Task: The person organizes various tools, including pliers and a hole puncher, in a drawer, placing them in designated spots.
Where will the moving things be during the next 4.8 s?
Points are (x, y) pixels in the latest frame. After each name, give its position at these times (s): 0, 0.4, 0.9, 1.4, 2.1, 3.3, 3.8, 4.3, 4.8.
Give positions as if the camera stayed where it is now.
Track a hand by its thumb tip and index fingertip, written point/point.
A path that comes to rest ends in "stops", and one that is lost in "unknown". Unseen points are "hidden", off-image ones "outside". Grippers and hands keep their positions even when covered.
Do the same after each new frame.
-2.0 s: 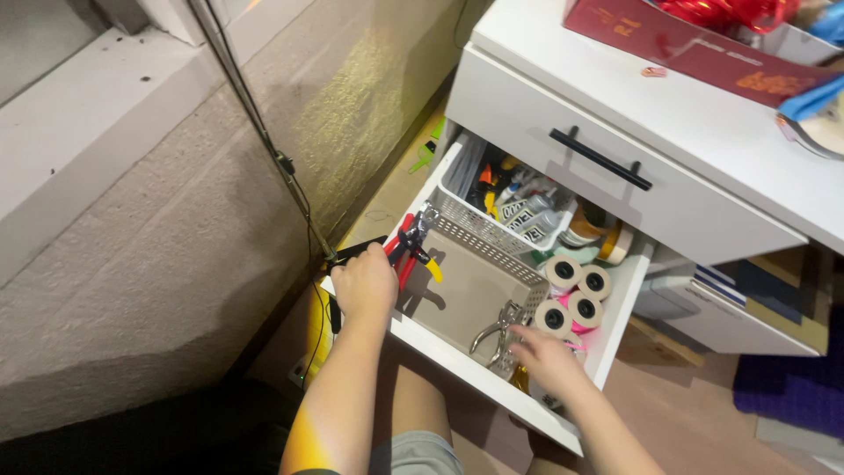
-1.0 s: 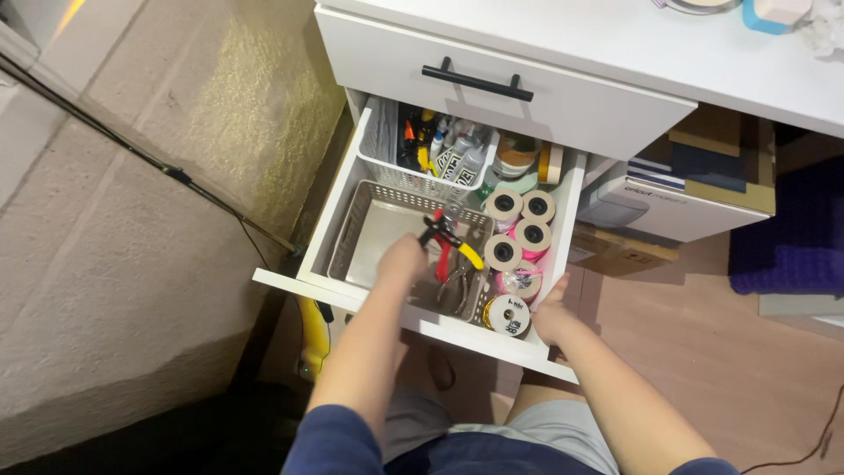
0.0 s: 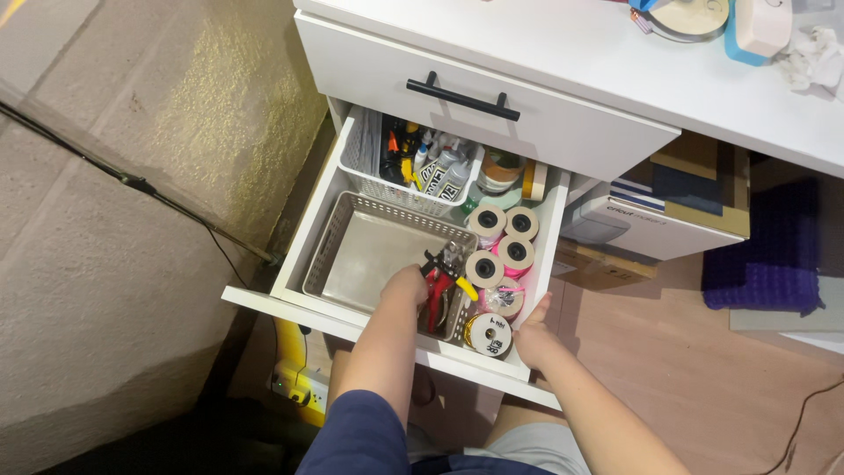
yellow-handled wire stripper: (447, 270) (458, 283) (440, 250) (446, 239) (469, 241) (450, 264) stops
blue and white smiley craft punch: (758, 29) (758, 29) (758, 29) (758, 29) (758, 29) (758, 29) (758, 29) (728, 27) (765, 57)
left hand: (421, 300)/(419, 284) (430, 296)/(421, 295) (426, 270)/(418, 271) (432, 254)/(441, 261) (463, 277)/(458, 280) unknown
right hand: (515, 342)/(554, 302) (516, 340)/(553, 302) (513, 336)/(550, 298) (513, 336)/(550, 299) (514, 337)/(549, 300) (533, 298)/(550, 278) (705, 64)/(760, 42) (713, 33)/(718, 19) (779, 81)/(765, 81)

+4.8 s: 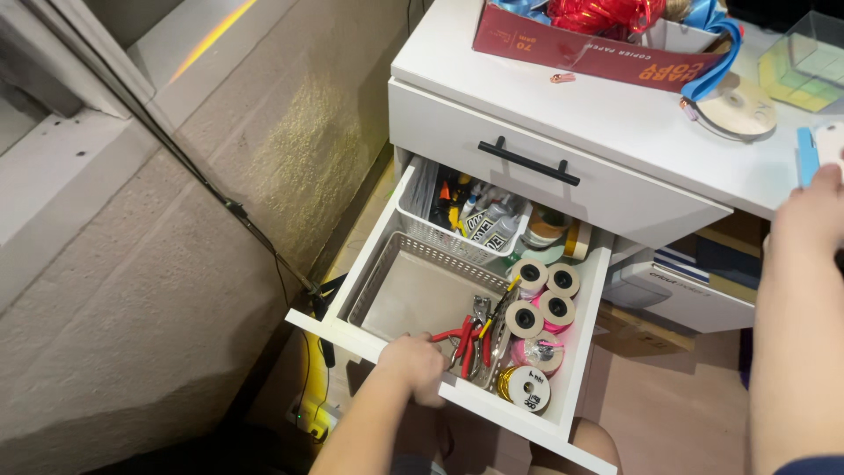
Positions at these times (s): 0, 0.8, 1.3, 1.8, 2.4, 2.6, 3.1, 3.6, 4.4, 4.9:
blue and white smiley craft punch: (822, 152) (513, 243) (490, 252) (452, 196) (453, 212) (441, 213) (448, 304) (437, 324) (481, 278) (465, 213)
right hand: (837, 174)/(821, 173) (528, 249)/(512, 244) (502, 243)/(505, 235) (465, 195)/(474, 192) (464, 214)/(473, 208) (447, 216)/(458, 207) (463, 298)/(467, 287) (448, 322)/(451, 316) (489, 283)/(496, 271) (471, 225)/(481, 207)

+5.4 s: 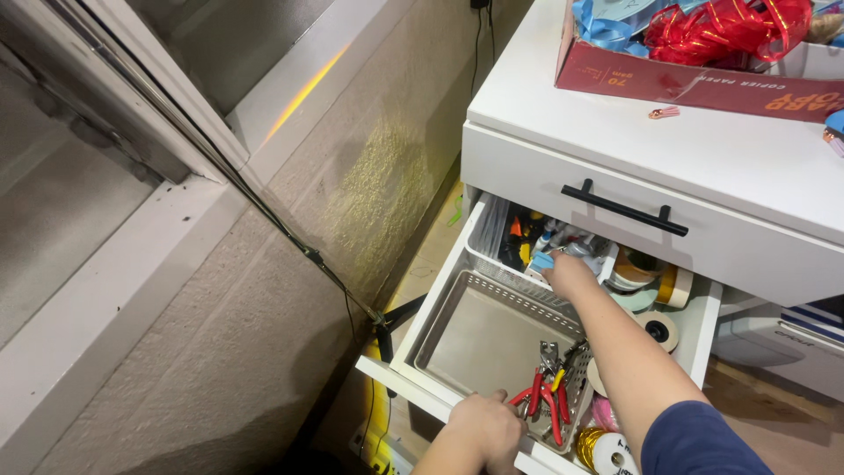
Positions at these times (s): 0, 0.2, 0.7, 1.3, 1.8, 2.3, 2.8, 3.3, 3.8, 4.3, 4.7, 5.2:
red-handled punch pliers: (543, 392) (543, 392) (543, 392) (543, 392) (543, 392) (543, 392) (543, 392) (543, 392) (543, 392) (556, 402) (552, 410) (552, 403)
yellow-handled wire stripper: (566, 367) (566, 367) (566, 367) (566, 367) (566, 367) (566, 367) (566, 367) (566, 367) (566, 367) (566, 367) (579, 352) (582, 353)
left hand: outside/(516, 447) (515, 452)/(516, 447) (515, 454)/(510, 449) outside/(523, 443) outside/(518, 429) outside/(520, 429) outside/(515, 442) outside/(512, 442) outside/(526, 434) (595, 374)/(541, 356) (572, 405)/(534, 363) (570, 404)/(544, 375)
right hand: (546, 277)/(553, 259) (546, 286)/(549, 267) (546, 284)/(540, 271) outside outside/(601, 465) outside outside outside outside outside stops

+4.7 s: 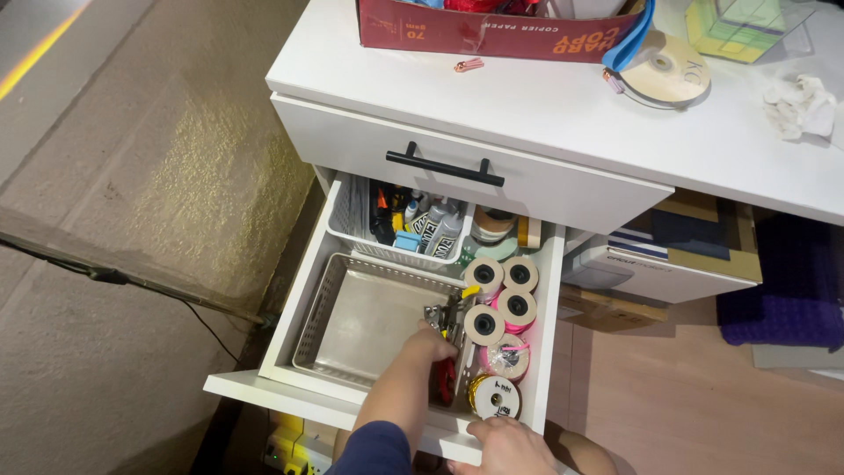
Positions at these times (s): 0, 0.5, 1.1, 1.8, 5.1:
red-handled punch pliers: (444, 369) (442, 364) (442, 378) (436, 367) (757, 131)
yellow-handled wire stripper: (455, 310) (456, 311) (435, 314) (431, 307) (751, 64)
left hand: (455, 361)/(421, 330) (452, 361)/(430, 339) (453, 377)/(429, 345) (449, 354)/(440, 364) (422, 255)/(413, 247)

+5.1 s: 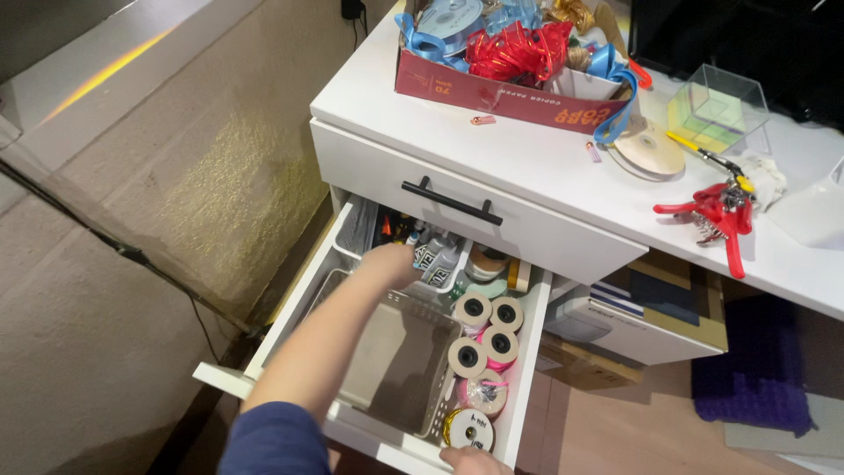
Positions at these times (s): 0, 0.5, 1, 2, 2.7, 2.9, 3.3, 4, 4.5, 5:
blue and white smiley craft punch: hidden hidden (405, 245) (642, 184) (629, 175) stops
white drawer with baskets: (402, 330) (402, 330) (402, 330) (402, 330) (402, 330) (402, 330) (406, 334) (426, 288) (430, 279) (424, 300)
left hand: (421, 281)/(412, 274) (411, 270)/(409, 267) (400, 277)/(389, 260) (615, 215)/(618, 194) (372, 399)/(361, 370) (364, 391)/(358, 381) (360, 409)/(362, 382) (391, 341)/(381, 328) (396, 330)/(382, 324) (381, 358)/(365, 365)

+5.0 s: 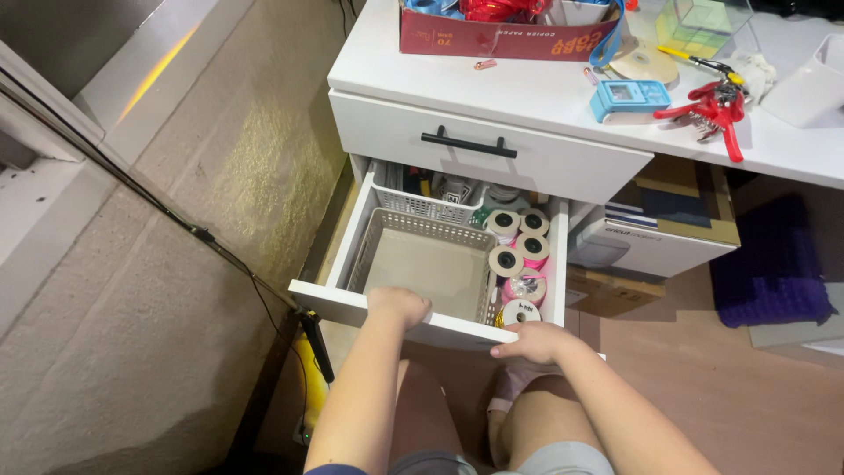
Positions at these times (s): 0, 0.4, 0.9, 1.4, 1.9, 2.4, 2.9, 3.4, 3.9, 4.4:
left hand: (425, 307)/(410, 317) (427, 317)/(410, 321) (433, 322)/(416, 317) (428, 320)/(414, 316) (433, 320)/(415, 317) (432, 317)/(413, 318) (429, 319)/(415, 316) (429, 317)/(412, 318) (426, 321)/(411, 323) (435, 267)/(468, 287)
right hand: (488, 358)/(499, 344) (489, 356)/(491, 343) (472, 96)/(462, 82) (561, 81)/(552, 79) (618, 83)/(624, 89) (495, 43)/(501, 31) (503, 60)/(502, 36) (515, 76)/(513, 47) (525, 29)/(520, 21) (500, 259)/(492, 240)

